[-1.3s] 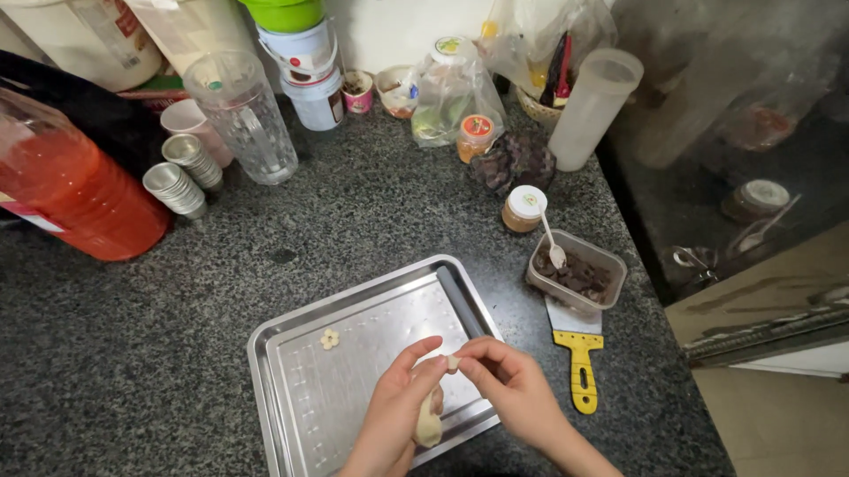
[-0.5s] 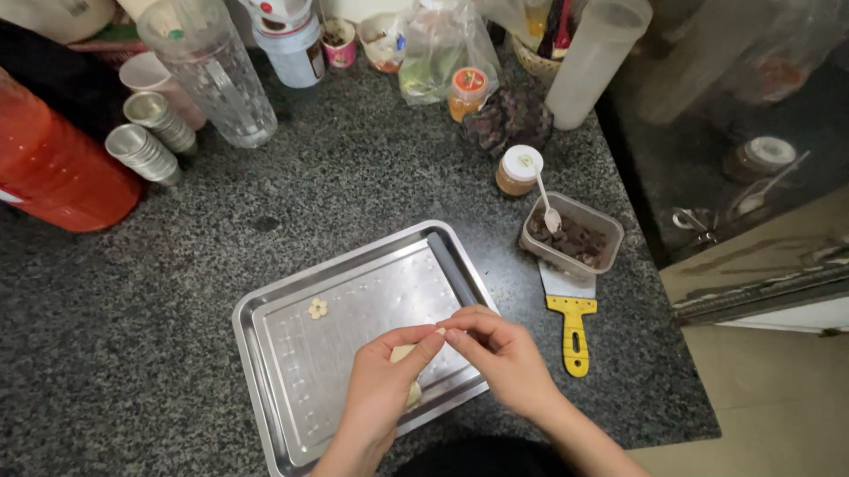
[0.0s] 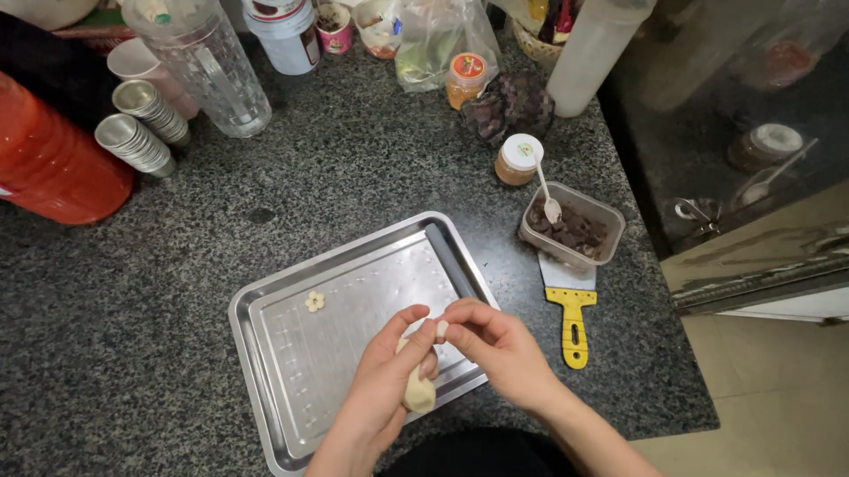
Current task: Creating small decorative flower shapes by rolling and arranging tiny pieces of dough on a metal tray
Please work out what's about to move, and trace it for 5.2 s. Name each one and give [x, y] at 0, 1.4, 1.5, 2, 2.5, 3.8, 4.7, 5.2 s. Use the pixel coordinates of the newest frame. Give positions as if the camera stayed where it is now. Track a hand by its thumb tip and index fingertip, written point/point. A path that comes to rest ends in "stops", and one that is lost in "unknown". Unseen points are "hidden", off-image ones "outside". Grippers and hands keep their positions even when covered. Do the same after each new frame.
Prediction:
metal baking tray: [363, 339] [363, 339] [363, 339] [363, 339] [372, 340] [431, 338] stops
large lump of dough: [418, 384] [414, 358] [412, 358] [384, 350] [396, 396] [407, 392] [388, 409] [388, 407]
tiny dough ball: [442, 329] [439, 319] [437, 318] [401, 314] [405, 337] [417, 334] [412, 275] [412, 273]
gray rolling pin: [451, 265] [451, 265] [451, 265] [451, 265] [470, 299] [527, 306] stops
left hand: [433, 322]/[431, 313] [447, 331]/[455, 318] [445, 328]/[452, 314] [408, 317]/[427, 324] [408, 340]/[424, 340] [413, 343]/[421, 333] [388, 366]/[394, 356] [391, 364]/[396, 352]
right hand: [446, 330]/[437, 331] [444, 328]/[448, 324] [444, 326]/[443, 323] [462, 308]/[448, 301] [497, 311]/[493, 287] [422, 342]/[414, 335] [411, 283]/[415, 276] [412, 274]/[411, 273]

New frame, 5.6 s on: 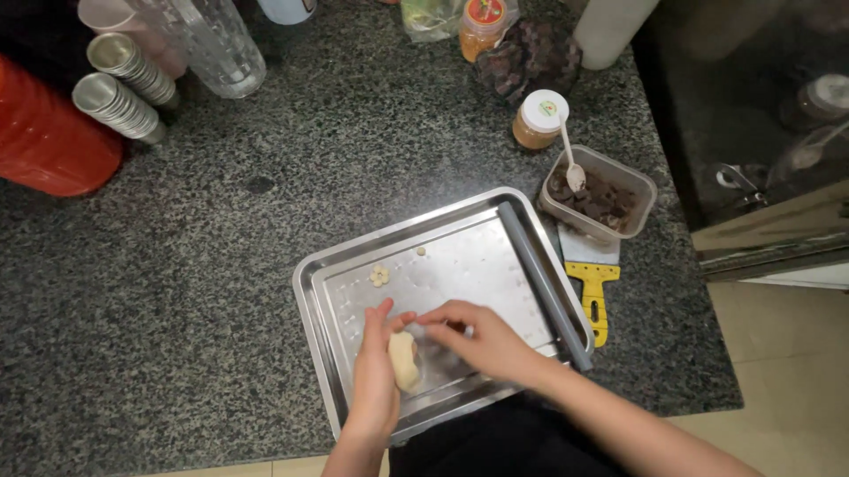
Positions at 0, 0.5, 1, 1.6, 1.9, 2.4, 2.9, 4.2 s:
large lump of dough: [403, 360] [417, 362] [408, 348] [413, 356] [427, 351] [423, 354] [420, 354] [398, 356]
tiny dough ball: hidden hidden [444, 320] [474, 280] [454, 303] [431, 318] [433, 322] [427, 323]
left hand: [367, 310]/[391, 299] [385, 312]/[424, 299] [428, 322]/[436, 352] [436, 334]/[452, 340] [427, 315]/[437, 311] [425, 317]/[438, 320] [423, 319]/[437, 332] [426, 334]/[424, 319]
right hand: [430, 328]/[417, 324] [420, 370]/[401, 340] [438, 325]/[431, 323] [472, 283]/[463, 283] [450, 314]/[450, 274] [437, 332]/[428, 299] [441, 325]/[439, 326] [442, 320]/[431, 325]

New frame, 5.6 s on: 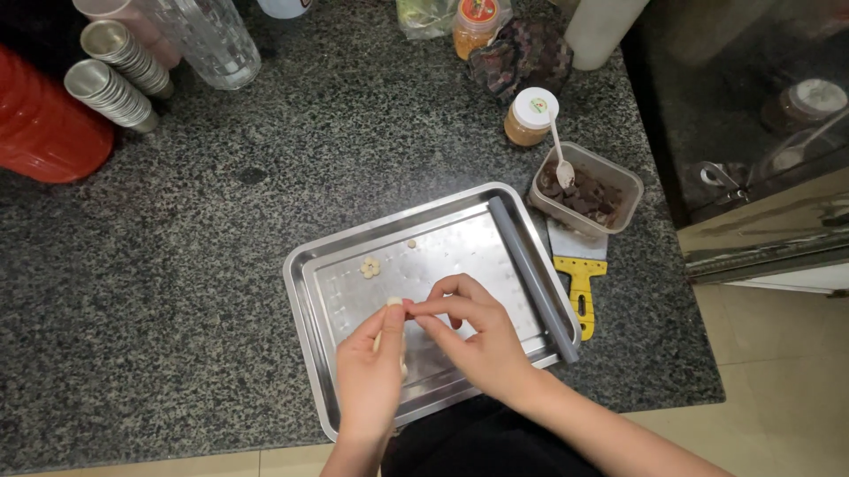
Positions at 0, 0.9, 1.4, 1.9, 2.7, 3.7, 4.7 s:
large lump of dough: [378, 343] [406, 385] [404, 378] stops
tiny dough ball: [394, 302] [424, 313] [423, 310] [425, 312] [443, 302] [425, 312] [422, 311]
left hand: [397, 306]/[416, 302] [419, 318]/[438, 329] [418, 315]/[432, 311] [417, 316]/[435, 316] [403, 313]/[422, 318] [412, 315]/[429, 304] [413, 314]/[427, 310]
right hand: [422, 319]/[405, 306] [434, 311]/[411, 308] [425, 321]/[409, 302] [421, 321]/[412, 314] [429, 313]/[439, 306] [425, 322]/[413, 309] [422, 320]/[419, 309]

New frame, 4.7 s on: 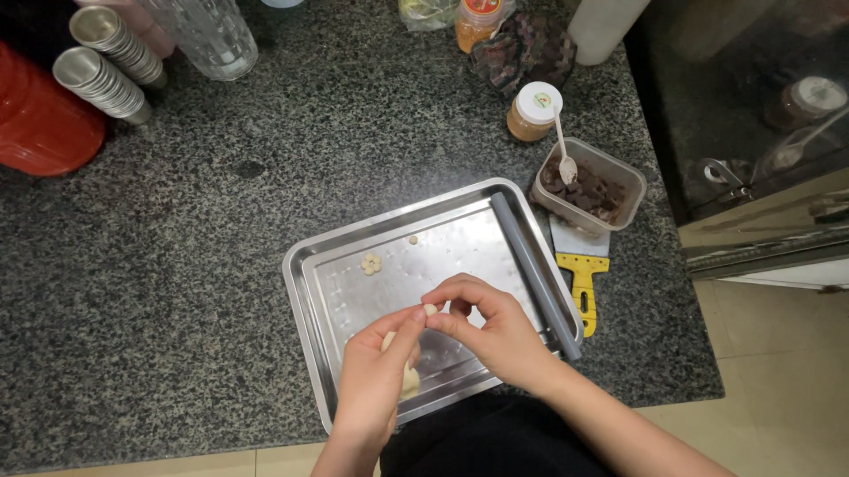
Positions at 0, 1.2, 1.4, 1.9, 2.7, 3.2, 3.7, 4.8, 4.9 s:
large lump of dough: [407, 375] [391, 372] [380, 378] [379, 377] [393, 357] [402, 359] [414, 361] [410, 336] [408, 338]
tiny dough ball: [430, 309] [434, 278] [428, 248] [421, 238] stops
left hand: [420, 311]/[434, 307] [400, 318]/[411, 311] [383, 330]/[400, 316] [381, 330]/[397, 315] [388, 314]/[412, 298] [397, 315]/[412, 288] [404, 309]/[399, 280] [432, 314]/[436, 351] [428, 320]/[441, 345]
right hand: [430, 317]/[426, 306] [434, 283]/[434, 264] [427, 253]/[429, 245] [421, 241]/[422, 238] [435, 294]/[429, 290] [432, 312]/[418, 308] [419, 341]/[406, 332] [444, 290]/[450, 290] [455, 277]/[458, 279]

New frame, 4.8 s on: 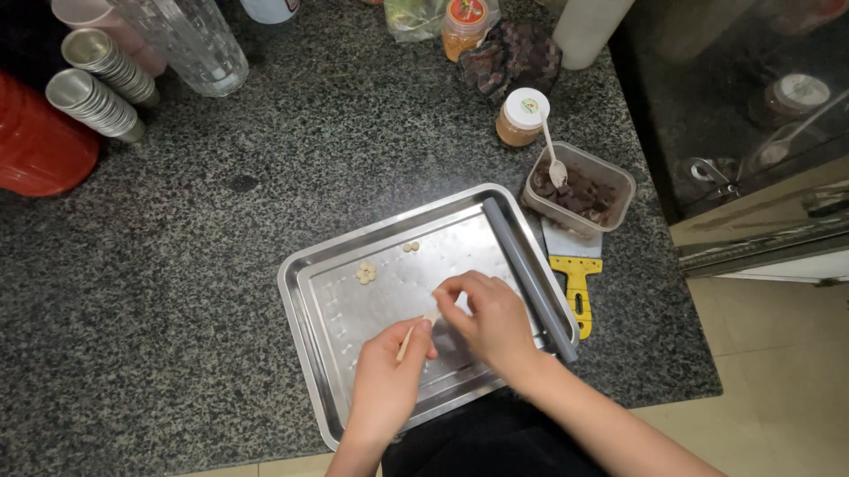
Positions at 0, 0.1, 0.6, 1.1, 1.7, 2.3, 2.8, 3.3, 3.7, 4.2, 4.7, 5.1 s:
large lump of dough: [405, 344] [403, 347] [401, 362] [409, 363] [395, 346] [384, 351] [404, 384] [387, 358] [398, 381] [398, 377] [398, 382] [402, 390]
tiny dough ball: hidden hidden hidden [467, 266] [430, 316] [419, 317] [418, 329] [416, 312] [418, 320] [421, 318] [419, 317] [416, 326]
left hand: [426, 322]/[431, 358] [423, 328]/[436, 352] [394, 315]/[407, 298] [407, 327]/[423, 313] [427, 324]/[427, 313] [409, 319]/[412, 308] [405, 317]/[421, 347] [414, 320]/[411, 315] [404, 323]/[402, 303] [405, 318]/[408, 310] [407, 325]/[401, 309] [405, 318]/[413, 322]
right hand: [438, 297]/[444, 297] [448, 284]/[451, 286] [421, 318]/[409, 317] [465, 267]/[459, 271] [432, 319]/[434, 331] [426, 322]/[422, 325] [419, 336]/[412, 324] [427, 320]/[413, 309] [431, 319]/[426, 318] [425, 319]/[425, 322] [428, 315]/[418, 318] [425, 330]/[420, 328]

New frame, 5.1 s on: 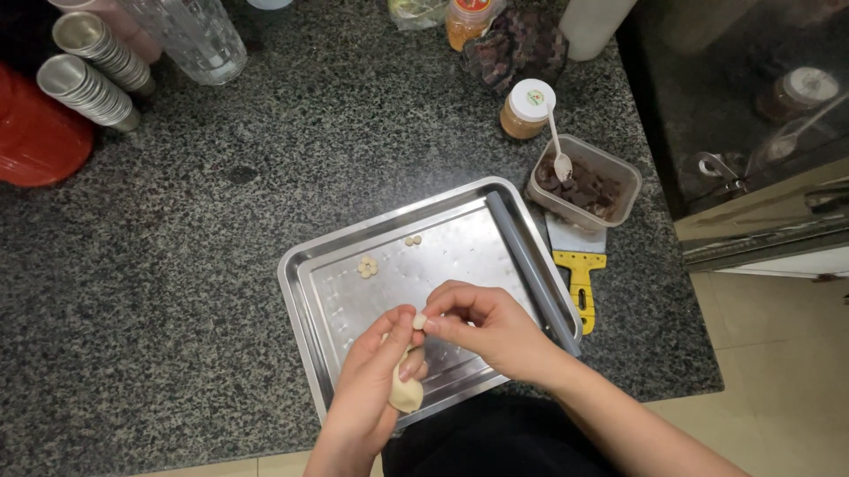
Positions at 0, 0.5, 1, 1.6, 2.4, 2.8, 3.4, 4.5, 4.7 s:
large lump of dough: [405, 386] [384, 345] [389, 348] [383, 346] [406, 381] [405, 375] [393, 356] [399, 266] [396, 258]
tiny dough ball: [419, 321] [417, 313] [422, 308] [402, 305] [427, 311] [424, 313] [423, 313] [414, 249] [407, 245]
left hand: [407, 313]/[416, 316] [418, 323]/[418, 306] [416, 316]/[424, 314] [405, 309]/[421, 301] [425, 318]/[442, 319] [414, 321]/[431, 313] [413, 318]/[427, 318] [413, 258]/[409, 252] [406, 252]/[403, 250]
right hand: [428, 326]/[423, 324] [428, 318]/[416, 315] [427, 315]/[433, 306] [421, 319]/[408, 308] [435, 310]/[414, 308] [425, 321]/[411, 309] [422, 327]/[415, 308] [455, 319]/[472, 264] [452, 315]/[470, 261]

